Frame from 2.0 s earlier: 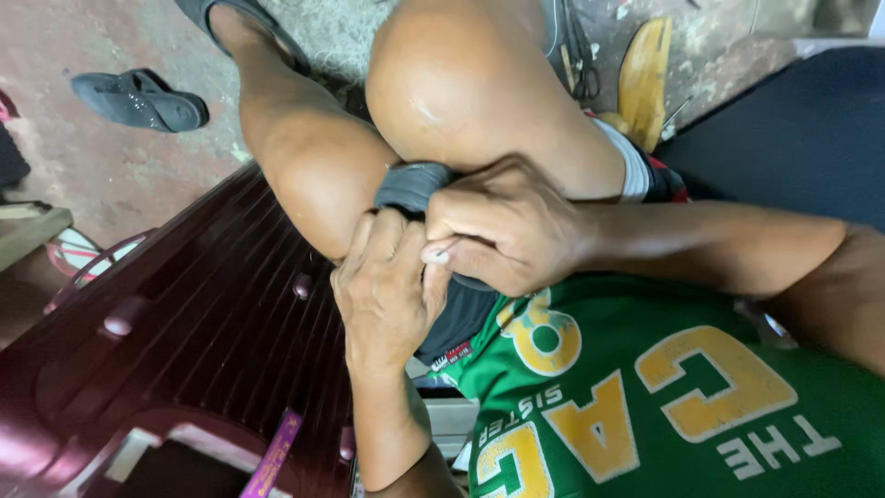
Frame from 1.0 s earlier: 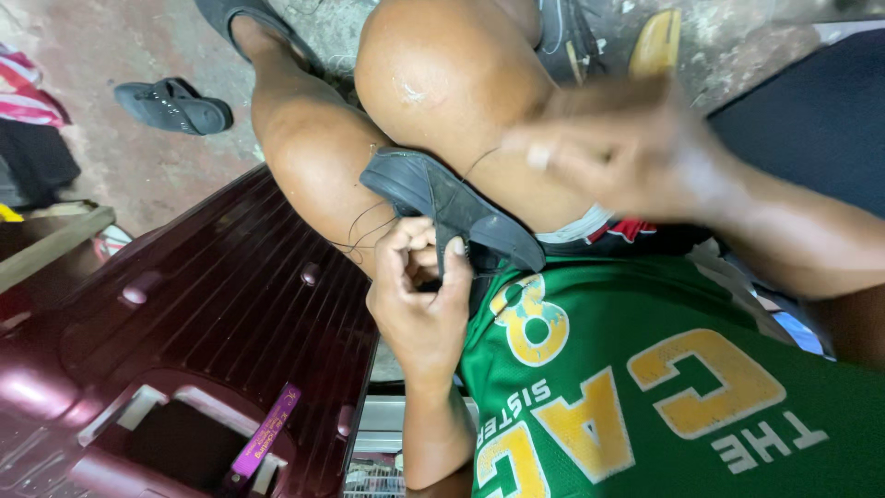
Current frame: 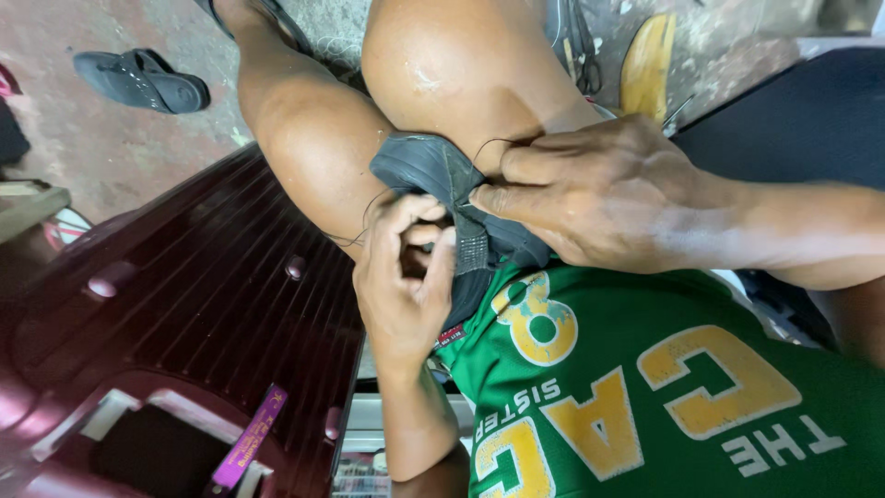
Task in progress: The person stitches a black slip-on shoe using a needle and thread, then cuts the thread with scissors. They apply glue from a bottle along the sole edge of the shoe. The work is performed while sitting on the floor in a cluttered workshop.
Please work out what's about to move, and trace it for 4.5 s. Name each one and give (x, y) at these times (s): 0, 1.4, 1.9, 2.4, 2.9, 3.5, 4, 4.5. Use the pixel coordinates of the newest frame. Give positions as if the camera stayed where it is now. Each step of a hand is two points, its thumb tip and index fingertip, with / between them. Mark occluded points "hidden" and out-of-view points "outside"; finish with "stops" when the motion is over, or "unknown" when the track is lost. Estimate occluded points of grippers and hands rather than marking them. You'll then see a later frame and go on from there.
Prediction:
black wedge sandal: (454, 201) (466, 204) (463, 203) (461, 204) (462, 199) (466, 205) (465, 191) (483, 193)
yellow-handled stitching awl: (473, 203) (543, 163) (542, 164) (493, 184) (480, 195) (499, 189) (514, 184) hidden
black thread: (366, 219) (360, 244) (385, 224) (358, 237) (358, 235) (508, 155) (525, 134) (469, 177)
left hand: (452, 233)/(426, 199) (340, 262)/(294, 243) (403, 250)/(406, 250) (440, 216)/(441, 200) (446, 215)/(441, 208) (433, 228)/(427, 213) (507, 204)/(495, 191) (460, 228)/(437, 173)
right hand: (522, 217)/(485, 196) (525, 183)/(510, 175) (521, 185)/(507, 175) (513, 196)/(497, 179) (517, 201)/(513, 188) (522, 177)/(582, 144) (542, 210)/(565, 179) (533, 200)/(536, 184)

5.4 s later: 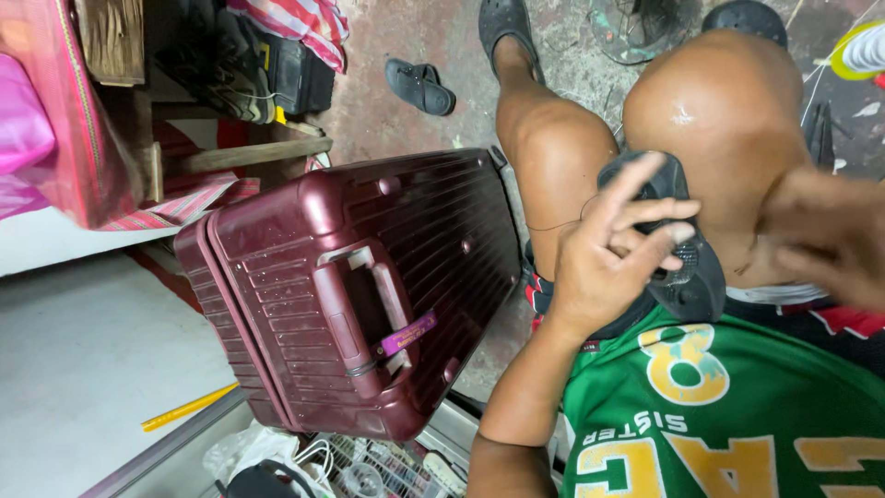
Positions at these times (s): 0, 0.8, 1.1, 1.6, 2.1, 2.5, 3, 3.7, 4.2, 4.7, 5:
black wedge sandal: (666, 238) (665, 225) (668, 221) (655, 219) (641, 224) (639, 219) (637, 223) (647, 221) (649, 223) (656, 224) (656, 218)
yellow-handled stitching awl: hidden hidden hidden hidden (693, 285) (696, 271) (681, 277) hidden hidden (724, 234) (690, 255)
black thread: (556, 228) (564, 222) (564, 223) (681, 261) (595, 233) (693, 248) (534, 231) (553, 211) (559, 212) (730, 162) (688, 176)
left hand: (692, 230)/(665, 155) (704, 267)/(660, 158) (700, 262)/(648, 150) (690, 268)/(647, 168) (609, 233)/(597, 212) (614, 229)/(606, 222) (471, 235)/(468, 243) (634, 233)/(614, 227) (632, 233)/(605, 249) (624, 255)/(610, 241) (661, 236)/(636, 216)
right hand: (751, 248)/(751, 237) (800, 131)/(817, 123) (793, 209)/(779, 165) (707, 272)/(689, 206) (676, 297)/(684, 209) (649, 286)/(673, 199) (645, 272)/(660, 201) (729, 311)/(730, 188) (693, 271)/(698, 262) (774, 210)/(768, 215) (728, 229)/(729, 227)

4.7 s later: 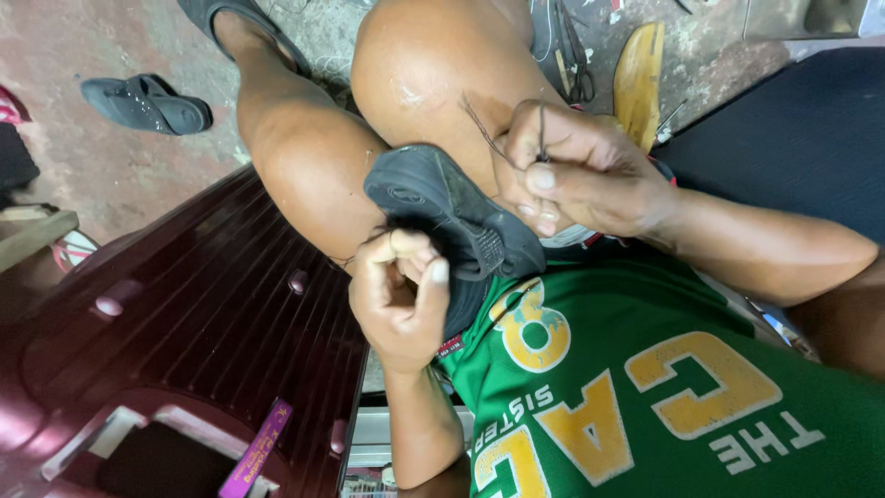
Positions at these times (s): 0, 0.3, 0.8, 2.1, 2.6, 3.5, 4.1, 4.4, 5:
black wedge sandal: (454, 212) (448, 210) (441, 212) (362, 293) (408, 280) (416, 221) (388, 203) (376, 206) (379, 197)
yellow-handled stitching awl: (542, 152) (523, 182) (500, 203) hidden (603, 49) stops
black thread: (484, 131) (453, 161) (458, 221) hidden hidden hidden (363, 224) stops
large metal scissors: (574, 58) (574, 58) (574, 58) (574, 58) (574, 58) (579, 53) (632, 159) (552, 243) (516, 226)
left hand: (439, 256)/(418, 249) (462, 224)/(426, 219) (473, 232)/(415, 252) (327, 257)/(313, 261) (334, 277)/(324, 283) (449, 239)/(400, 273) (421, 221)/(368, 239) (418, 223)/(363, 236) (419, 219)/(370, 233)
right hand: (534, 181)/(534, 182) (506, 210)/(509, 205) (478, 211)/(485, 204) (616, 53)/(605, 47) (609, 59)/(612, 64) (583, 74)/(581, 86) (633, 170)/(623, 161) (619, 296)/(640, 282) (569, 276)/(594, 274)

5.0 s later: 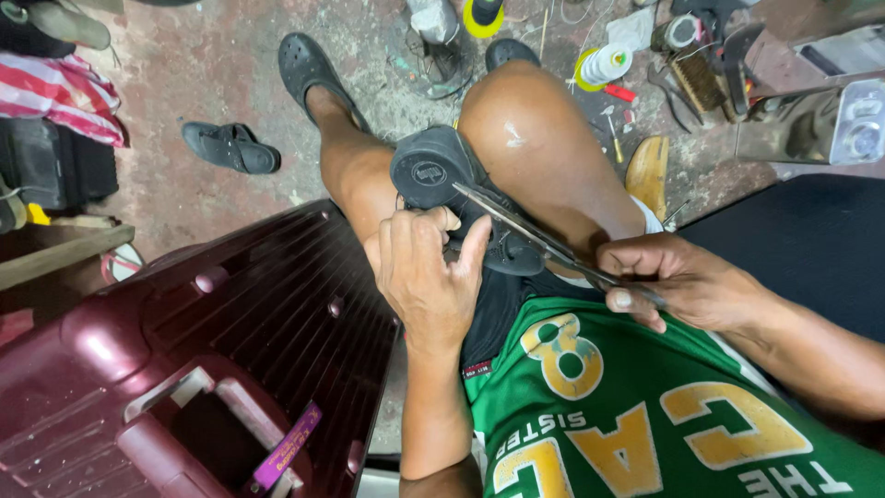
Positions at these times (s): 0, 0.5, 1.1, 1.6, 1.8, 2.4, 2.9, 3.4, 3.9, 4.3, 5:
black wedge sandal: (463, 198) (461, 202) (478, 225) (442, 219) (436, 224) (432, 229) (433, 228) (429, 237) (436, 238) (441, 226) (470, 131)
black thread: (449, 219) hidden hidden hidden (423, 252) (400, 311) (401, 324) (398, 331) (398, 339) hidden hidden
large metal scissors: (560, 252) (578, 162) (426, 148) (373, 186) (366, 203) (516, 287) (516, 280) (507, 284) (526, 294) (713, 62) (631, 134)
left hand: (490, 223)/(453, 224) (510, 238)/(466, 227) (468, 250)/(451, 244) (422, 266)/(396, 258) (418, 257)/(410, 250) (384, 289)/(363, 285) (395, 297)/(380, 301) (396, 305)/(386, 318) (395, 300)/(368, 290) (455, 273)/(427, 277) (446, 133)/(417, 113)
right hand: (607, 298)/(628, 302) (606, 262)/(590, 235) (493, 207)/(486, 192) (452, 256)/(451, 251) (451, 270)/(453, 259) (582, 326)/(605, 300) (574, 317)/(605, 290) (567, 321)/(590, 315) (600, 337)/(602, 315) (735, 67)/(694, 86) (606, 158)/(621, 152)

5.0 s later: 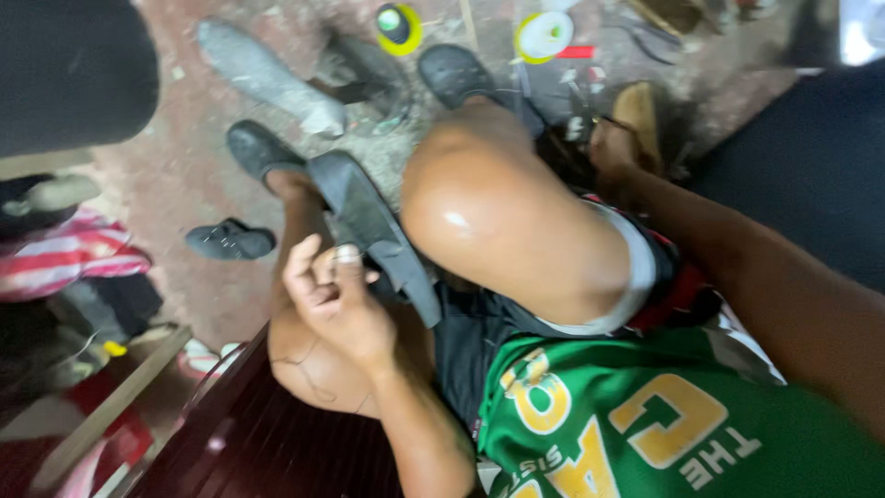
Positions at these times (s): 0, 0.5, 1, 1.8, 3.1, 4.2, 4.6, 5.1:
black wedge sandal: (373, 235) (380, 209) (373, 204) (287, 234) (333, 298) (325, 295) (292, 296) (287, 304)
black thread: hidden hidden hidden (229, 306) hidden hidden hidden (185, 299)
red lighter: (575, 53) (575, 53) (583, 44) outside (388, 231) (366, 238) (377, 234) (364, 254)
left hand: (348, 250)/(315, 241) (303, 279)/(322, 224) (257, 273)/(311, 214) (226, 322)/(216, 257) (232, 299)/(260, 233) (210, 312)/(239, 248) (216, 331)/(227, 262) (216, 337)/(225, 261)
right hand: (568, 143)/(584, 131) (575, 51)/(590, 3) (561, 35)/(574, 4) (525, 7)/(507, 9) (351, 303)/(322, 254) (338, 278)/(320, 267) (329, 282)/(368, 273) (336, 271)/(361, 276)

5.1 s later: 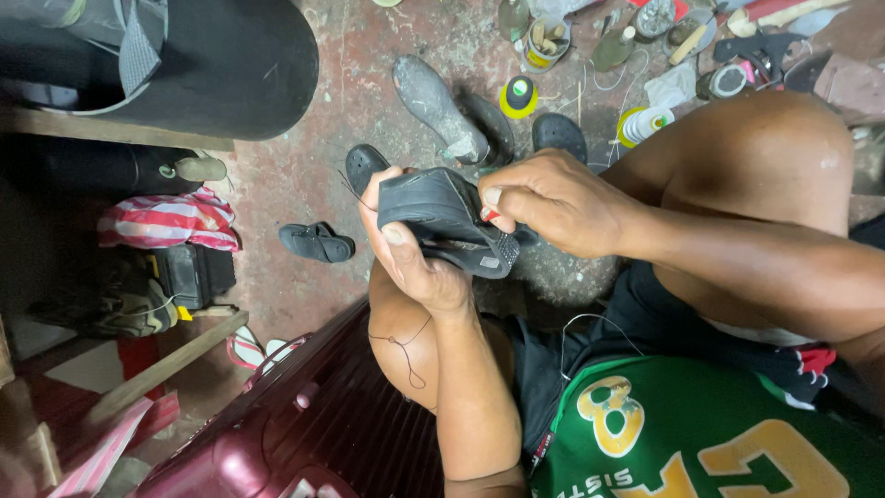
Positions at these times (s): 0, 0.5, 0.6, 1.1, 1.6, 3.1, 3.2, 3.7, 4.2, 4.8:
black wedge sandal: (445, 221) (448, 222) (448, 222) (451, 220) (452, 212) (464, 210) (465, 212) (464, 210) (467, 210) (482, 243)
black thread: (354, 188) (350, 192) (350, 190) (353, 190) (358, 188) (375, 200) (375, 202) (376, 203) (378, 205) (381, 209)
red lighter: (492, 214) (490, 215) (489, 217) (493, 219) (496, 205) (479, 184) (478, 186) (476, 184) (476, 182) (548, 131)
left hand: (384, 227)/(389, 169) (394, 235)/(391, 175) (395, 235)/(391, 175) (398, 230)/(395, 175) (401, 223)/(394, 173) (436, 258)/(416, 174) (438, 260)/(418, 174) (431, 269)/(417, 177) (444, 271)/(420, 177) (421, 318)/(430, 195)
right hand: (499, 201)/(509, 220) (499, 203)/(513, 221) (499, 204)/(513, 222) (501, 209)/(510, 222) (503, 189)/(508, 206) (485, 177)/(496, 181) (487, 178)/(491, 180) (484, 180)/(498, 182) (488, 185)/(494, 180) (520, 187)/(519, 160)

